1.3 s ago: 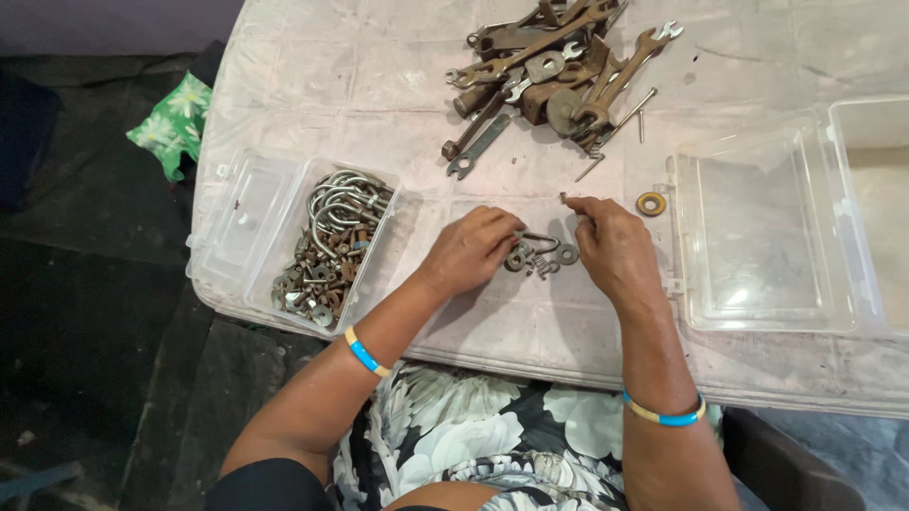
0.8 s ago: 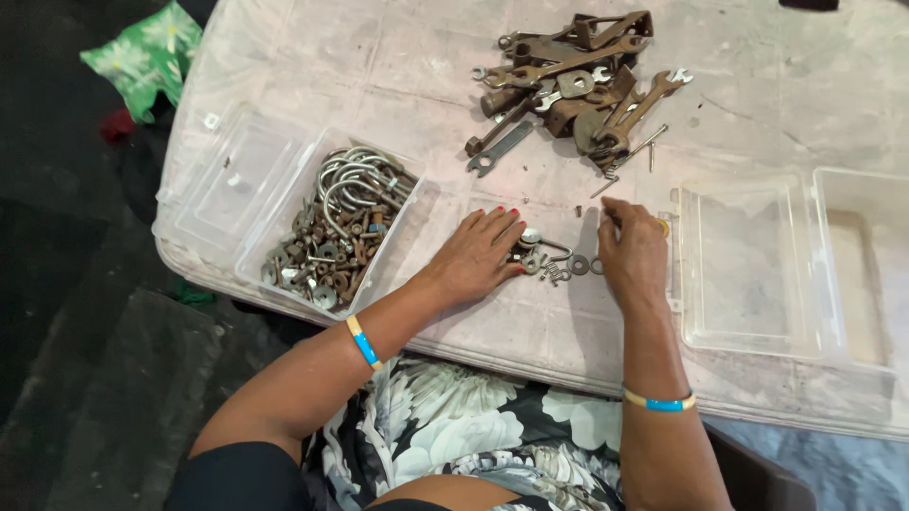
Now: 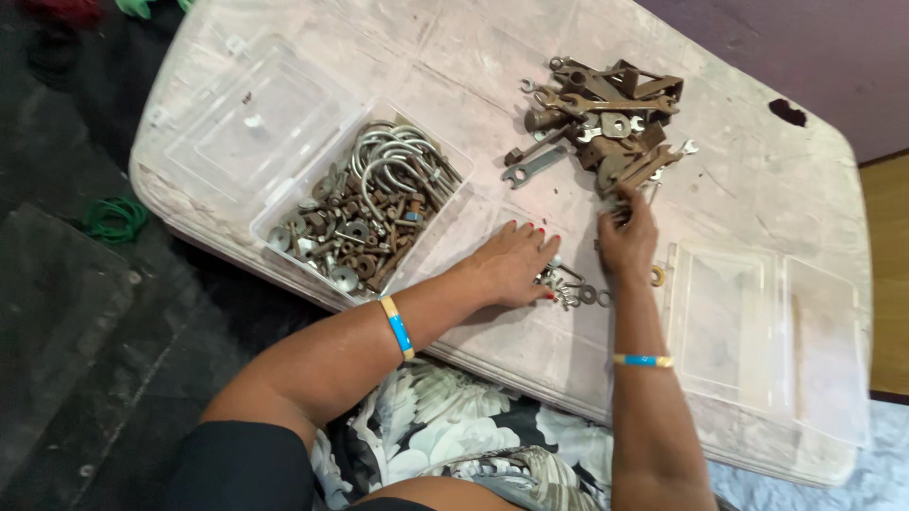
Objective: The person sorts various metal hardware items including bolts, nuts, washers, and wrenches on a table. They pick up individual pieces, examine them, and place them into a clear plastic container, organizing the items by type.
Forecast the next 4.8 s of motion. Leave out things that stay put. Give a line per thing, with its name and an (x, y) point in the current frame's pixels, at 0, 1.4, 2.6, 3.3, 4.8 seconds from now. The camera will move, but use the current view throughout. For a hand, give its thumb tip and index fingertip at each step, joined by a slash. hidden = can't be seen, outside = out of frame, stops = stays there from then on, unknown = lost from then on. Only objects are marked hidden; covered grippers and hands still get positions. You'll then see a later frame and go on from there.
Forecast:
rusty open-ended wrench: (643, 173) (620, 188) stops
dark rusty bolt: (568, 271) (568, 271) hidden (602, 255) (597, 215)
left hand: (548, 296)/(551, 238) (547, 256)/(561, 248) (575, 276)/(585, 266) (597, 263)/(604, 249) (598, 228)/(607, 221)
right hand: (602, 213)/(618, 187) (624, 271)/(628, 278) (597, 283)/(597, 272) (632, 269)/(630, 248) (604, 283)/(604, 266)

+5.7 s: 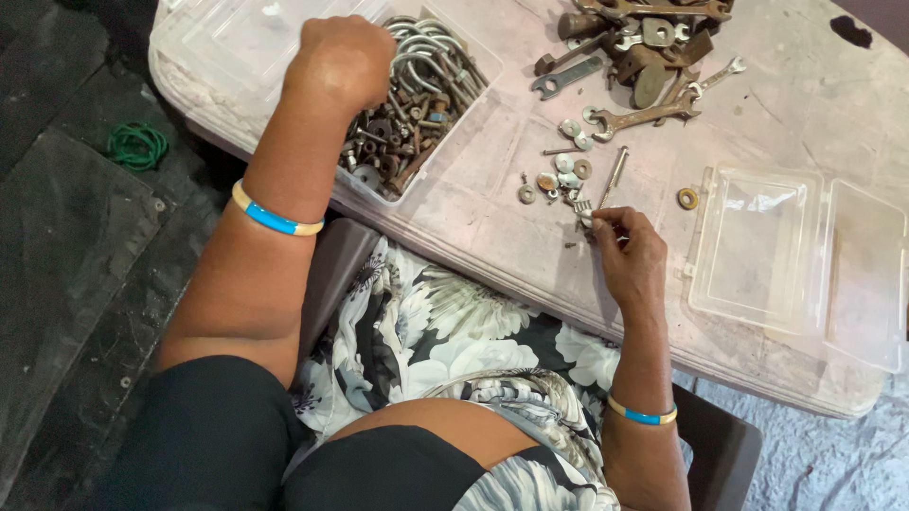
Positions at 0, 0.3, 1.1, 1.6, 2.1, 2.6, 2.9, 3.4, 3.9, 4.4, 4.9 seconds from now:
small silver screw: (595, 221) (604, 214) (620, 212) (599, 214) (597, 213) (600, 212) (600, 205) (605, 207) (607, 207) (613, 210) (599, 210)
left hand: (364, 78)/(368, 68) (398, 75)/(372, 43) (555, 204)/(561, 202) (585, 207)/(586, 204) (583, 205)/(588, 204) (596, 210)/(597, 203) (592, 201)/(595, 198) (599, 205)/(603, 204) (602, 202)/(604, 202) (606, 207)/(605, 205) (591, 210)/(596, 211)
right hand: (598, 223)/(600, 215) (609, 215)/(605, 213) (631, 219)/(629, 210) (610, 224)/(608, 216) (607, 221)/(607, 213) (608, 217)/(604, 210) (612, 216)/(605, 203) (621, 217)/(621, 198) (623, 220)/(616, 210) (628, 215)/(620, 204) (600, 220)/(609, 206)

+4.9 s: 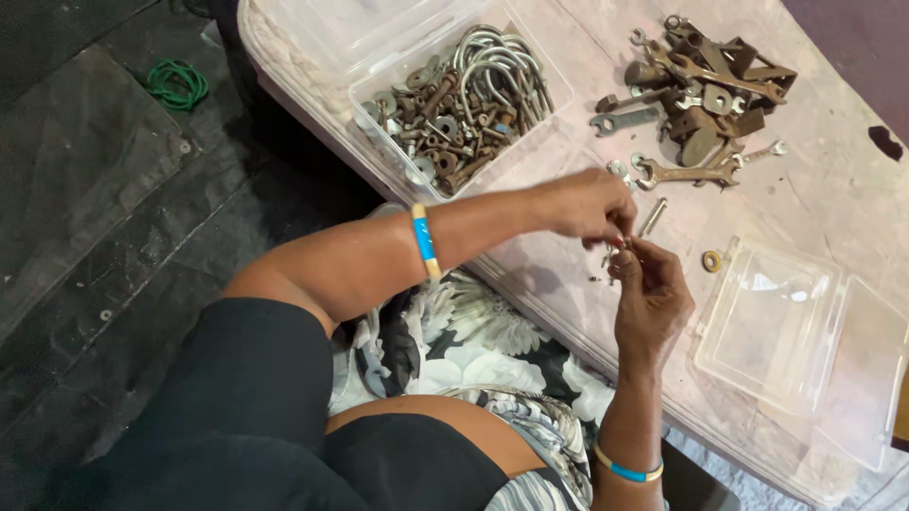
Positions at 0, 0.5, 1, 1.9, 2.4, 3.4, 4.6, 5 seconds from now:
short dark screw: hidden hidden hidden hidden (601, 218) (617, 224) (553, 93) (512, 103)
left hand: (616, 240)/(621, 242) (410, 46)/(410, 42) (429, 34)/(436, 33) (565, 220)/(563, 224) (597, 221)/(601, 214) (621, 205)/(607, 197) (588, 300)/(587, 290) (575, 299)/(566, 291)
right hand: (626, 251)/(635, 239) (615, 250)/(610, 238) (643, 229)/(643, 217) (642, 151)/(653, 145) (610, 219)/(604, 212) (623, 233)/(628, 219) (558, 102)/(563, 94) (529, 128)/(516, 101)

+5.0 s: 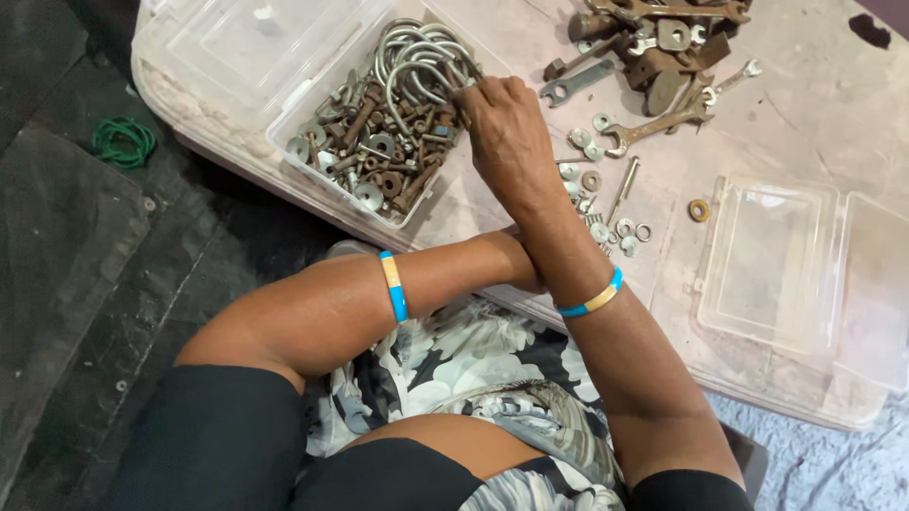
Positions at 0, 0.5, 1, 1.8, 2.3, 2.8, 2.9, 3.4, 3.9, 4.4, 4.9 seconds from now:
long silver bolt: (622, 192) (622, 192) (619, 194) (542, 168) (445, 139) (429, 132) stops
left hand: (565, 284)/(555, 276) (575, 217)/(554, 214) (562, 251)/(557, 250) (542, 286)/(547, 284) (551, 288)/(560, 281) (548, 296)/(552, 287) (546, 264)/(551, 263) (523, 197)/(539, 188) (526, 204)/(544, 192) (545, 177)/(536, 166) (542, 158)/(540, 148)
right hand: (480, 119)/(459, 94) (638, 185)/(648, 182) (633, 196)/(643, 203) (566, 158)/(568, 138) (460, 125)/(471, 101) (525, 130)/(533, 101) (588, 141)/(595, 116) (639, 240)/(638, 227) (581, 220)/(578, 204) (557, 209)/(572, 193) (569, 180)/(577, 172)

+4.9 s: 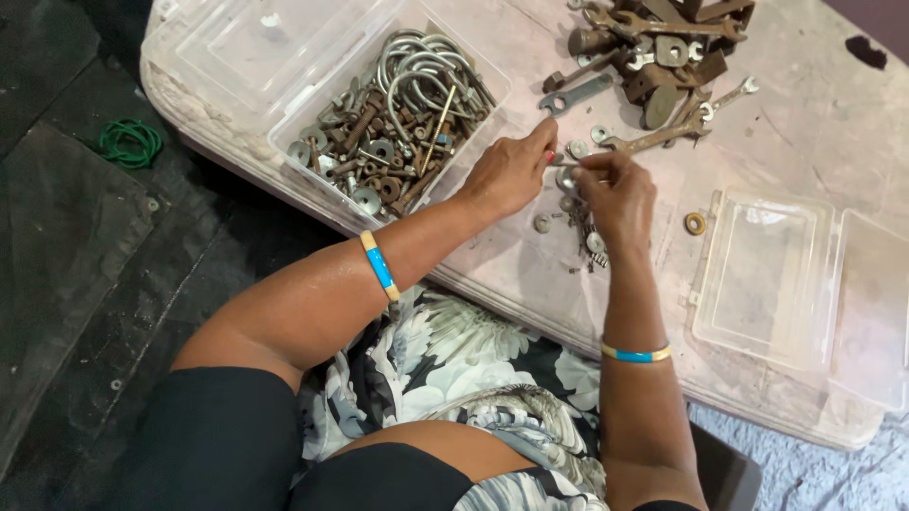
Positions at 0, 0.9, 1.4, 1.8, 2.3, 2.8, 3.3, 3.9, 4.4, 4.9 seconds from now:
flat silver washer: (565, 179) (580, 146) (582, 161) (553, 175) (551, 177) (558, 189) hidden hidden hidden hidden
rusty flat washer: hidden hidden hidden hidden (594, 189) (572, 184) hidden hidden hidden hidden
left hand: (550, 152)/(548, 141) (546, 176)/(549, 156) (546, 155)/(548, 157) (557, 153)/(564, 161) (557, 154)/(559, 166) (571, 162)/(576, 173) (549, 166)/(552, 164) (435, 118)/(434, 128) (516, 200)/(518, 188) (507, 233)/(517, 211)
right hand: (576, 174)/(585, 167) (587, 142)/(595, 132) (597, 157)/(597, 153) (572, 160)/(572, 155) (589, 190)/(614, 188) (582, 182)/(575, 174) (610, 170)/(607, 165) (605, 168)/(603, 159) (613, 198)/(608, 201) (586, 227)/(585, 215)

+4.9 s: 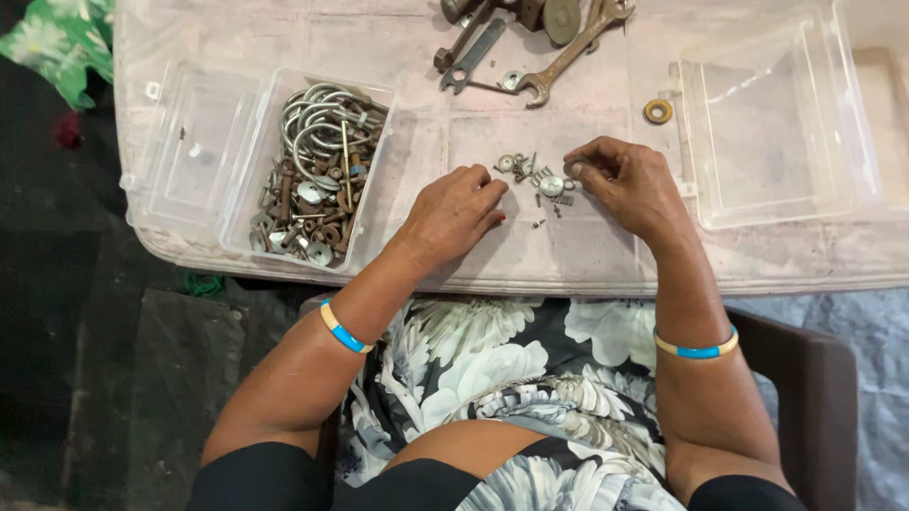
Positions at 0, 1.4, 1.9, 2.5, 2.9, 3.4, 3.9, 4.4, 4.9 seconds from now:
thick brass washer: (658, 111) (658, 111) (663, 116) (673, 134) hidden hidden hidden hidden hidden
wide shiny washer: (552, 186) (552, 186) (552, 186) (552, 186) (552, 186) (604, 179) (645, 172) (688, 164) (614, 177)
left hand: (501, 218)/(499, 195) (512, 202)/(523, 184) (494, 183)/(518, 153) (506, 187)/(516, 164) (503, 189)/(514, 174) (508, 189)/(510, 176) (491, 160)/(484, 153) (469, 140)/(466, 144) (481, 150)/(477, 153)
right hand: (575, 171)/(573, 158) (537, 160)/(511, 177) (655, 127)/(666, 112) (686, 117)/(680, 131) (614, 165)/(611, 167) (600, 189)/(614, 175) (642, 158)/(645, 147) (718, 117)/(698, 136) (582, 174)/(588, 155)

